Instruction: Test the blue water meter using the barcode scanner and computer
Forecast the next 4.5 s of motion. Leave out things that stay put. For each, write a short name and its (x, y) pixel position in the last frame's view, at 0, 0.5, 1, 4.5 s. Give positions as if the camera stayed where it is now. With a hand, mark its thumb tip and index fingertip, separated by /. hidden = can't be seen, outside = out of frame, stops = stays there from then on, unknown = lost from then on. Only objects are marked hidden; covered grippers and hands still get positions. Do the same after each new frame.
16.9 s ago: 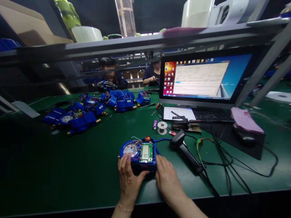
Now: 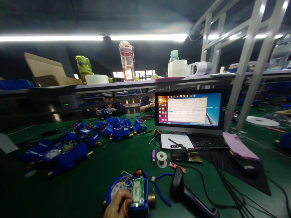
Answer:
test cable with yellow and green leads: hidden (162, 168) (172, 164) (165, 169)

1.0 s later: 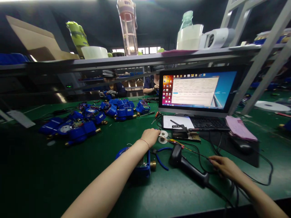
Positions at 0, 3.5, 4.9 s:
test cable with yellow and green leads: (172, 141) (166, 144) (166, 144)
left hand: (156, 135)/(160, 135) (137, 144)/(139, 144) (139, 144)/(140, 152)
right hand: (211, 160)/(207, 160) (171, 183)/(170, 176) (151, 149)/(149, 146)

